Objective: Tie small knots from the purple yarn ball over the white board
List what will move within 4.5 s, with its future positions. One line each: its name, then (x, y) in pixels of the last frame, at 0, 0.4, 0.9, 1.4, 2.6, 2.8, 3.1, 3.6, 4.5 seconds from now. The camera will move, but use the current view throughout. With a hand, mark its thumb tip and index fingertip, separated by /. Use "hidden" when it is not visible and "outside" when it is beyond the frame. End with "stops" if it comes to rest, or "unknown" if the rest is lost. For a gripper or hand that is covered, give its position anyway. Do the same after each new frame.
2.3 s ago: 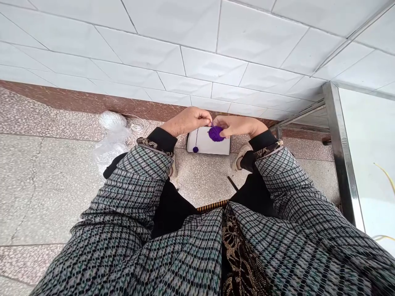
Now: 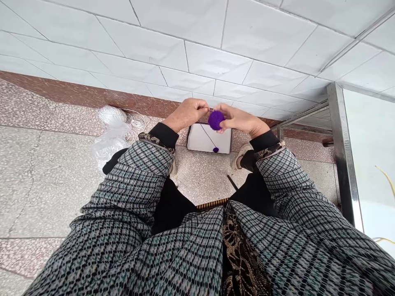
large purple yarn ball: (216, 120) (221, 112) (223, 101) (220, 100) (213, 100) (209, 128) (212, 113) (215, 126) (228, 100)
right hand: (215, 127)/(214, 113) (215, 120)/(220, 108) (215, 103)/(221, 95) (218, 102)/(217, 96) (209, 106)/(213, 96) (213, 133)/(207, 122) (214, 120)/(213, 106) (219, 130)/(215, 117) (227, 102)/(227, 95)

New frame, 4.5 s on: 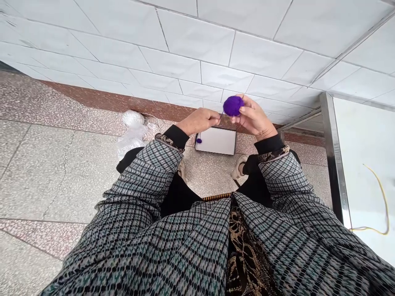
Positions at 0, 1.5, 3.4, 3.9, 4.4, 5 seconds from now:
large purple yarn ball: (233, 106) (226, 127) (235, 106) (229, 117) (225, 125) (231, 113)
right hand: (231, 108)/(232, 102) (225, 136)/(222, 126) (230, 112)/(231, 102) (229, 122)/(226, 111) (225, 130)/(221, 118) (231, 119)/(230, 107)

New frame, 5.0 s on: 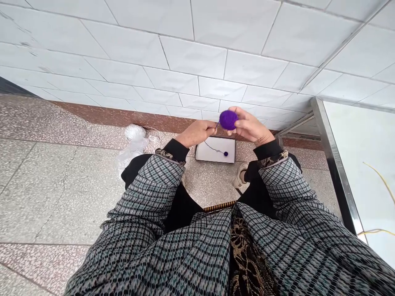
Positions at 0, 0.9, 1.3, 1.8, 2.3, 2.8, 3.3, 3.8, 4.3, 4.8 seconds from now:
large purple yarn ball: (228, 120) (225, 127) (232, 110) (233, 120) (244, 101) (255, 94) (224, 115) (224, 138) (222, 141) (224, 144)
left hand: (213, 130)/(213, 136) (219, 142)/(217, 147) (219, 144)/(218, 149) (216, 134)/(214, 139) (219, 129)/(221, 134) (214, 125)/(214, 130) (220, 124)/(221, 122) (214, 133)/(212, 138) (213, 133)/(212, 138) (214, 137)/(213, 141)
right hand: (228, 126)/(227, 115) (221, 133)/(226, 124) (229, 111)/(234, 109) (237, 122)/(229, 114) (247, 97)/(239, 96) (249, 90)/(243, 88) (221, 115)/(228, 111) (227, 143)/(221, 132) (223, 145)/(221, 134) (225, 148)/(222, 139)

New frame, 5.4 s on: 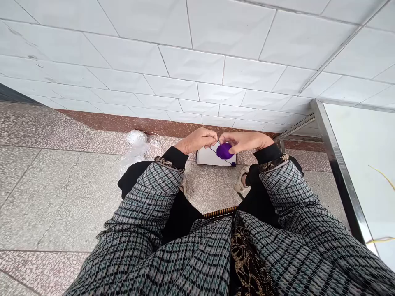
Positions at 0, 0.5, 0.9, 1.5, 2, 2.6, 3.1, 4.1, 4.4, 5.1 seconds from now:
large purple yarn ball: (225, 151) (243, 105) (227, 132) (223, 144) (225, 130) (228, 120) (232, 114) (223, 136) (222, 126) (221, 149)
left hand: (214, 143)/(213, 147) (214, 139)/(213, 143) (217, 140)/(217, 146) (217, 139)/(216, 143) (220, 145)/(216, 150) (221, 146)/(216, 151) (221, 147)/(216, 152) (212, 134)/(210, 139) (219, 144)/(216, 149) (214, 138)/(212, 142)
right hand: (228, 155)/(223, 144) (247, 100)/(237, 102) (225, 135)/(224, 127) (224, 149)/(221, 139) (222, 135)/(226, 125) (223, 124)/(230, 117) (228, 113)/(233, 108) (224, 138)/(219, 125) (217, 129)/(220, 118) (219, 150)/(215, 136)

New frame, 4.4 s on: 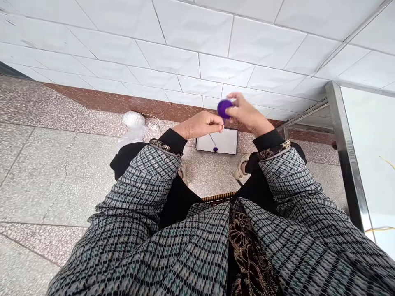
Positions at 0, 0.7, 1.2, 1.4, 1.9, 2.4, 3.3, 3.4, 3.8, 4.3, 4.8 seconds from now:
large purple yarn ball: (225, 109) (222, 134) (224, 131) (235, 97) (234, 99) (225, 106) (218, 128) (224, 113) (220, 128) (221, 128) (239, 92)
left hand: (220, 129)/(217, 133) (216, 122)/(213, 126) (216, 122)/(214, 126) (214, 119)/(211, 125) (213, 117)/(212, 122) (219, 130)/(216, 135) (211, 113)/(212, 118) (210, 112)/(210, 117) (214, 120)/(212, 124) (214, 122)/(212, 126) (212, 99)/(217, 107)
right hand: (219, 112)/(223, 100) (221, 135)/(217, 120) (225, 135)/(221, 123) (228, 106)/(227, 95) (230, 106)/(228, 95) (222, 114)/(226, 99) (220, 132)/(216, 118) (224, 120)/(221, 106) (221, 132)/(218, 117) (222, 134)/(218, 117) (242, 94)/(233, 81)

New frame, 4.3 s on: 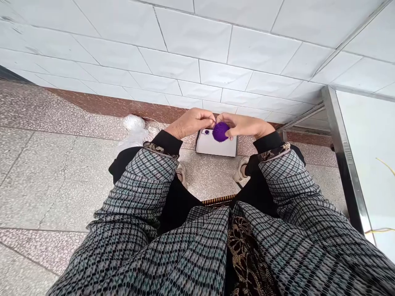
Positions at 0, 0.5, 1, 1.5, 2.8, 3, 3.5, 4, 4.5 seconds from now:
large purple yarn ball: (221, 132) (238, 96) (256, 63) (227, 37) (217, 122) (201, 156) (201, 156) (187, 124) (185, 115)
left hand: (214, 125)/(212, 130) (211, 103)/(217, 111) (210, 105)/(208, 111) (222, 69)/(222, 69) (213, 122)/(210, 127) (209, 115)/(210, 120) (181, 163)/(172, 157) (195, 142)/(195, 136) (193, 136)/(189, 127)
right hand: (222, 137)/(218, 121) (241, 99)/(232, 86) (256, 68)/(245, 63) (221, 29)/(229, 32) (226, 113)/(226, 103) (217, 119)/(220, 113) (226, 134)/(227, 131) (232, 136)/(233, 135) (231, 139)/(230, 137)

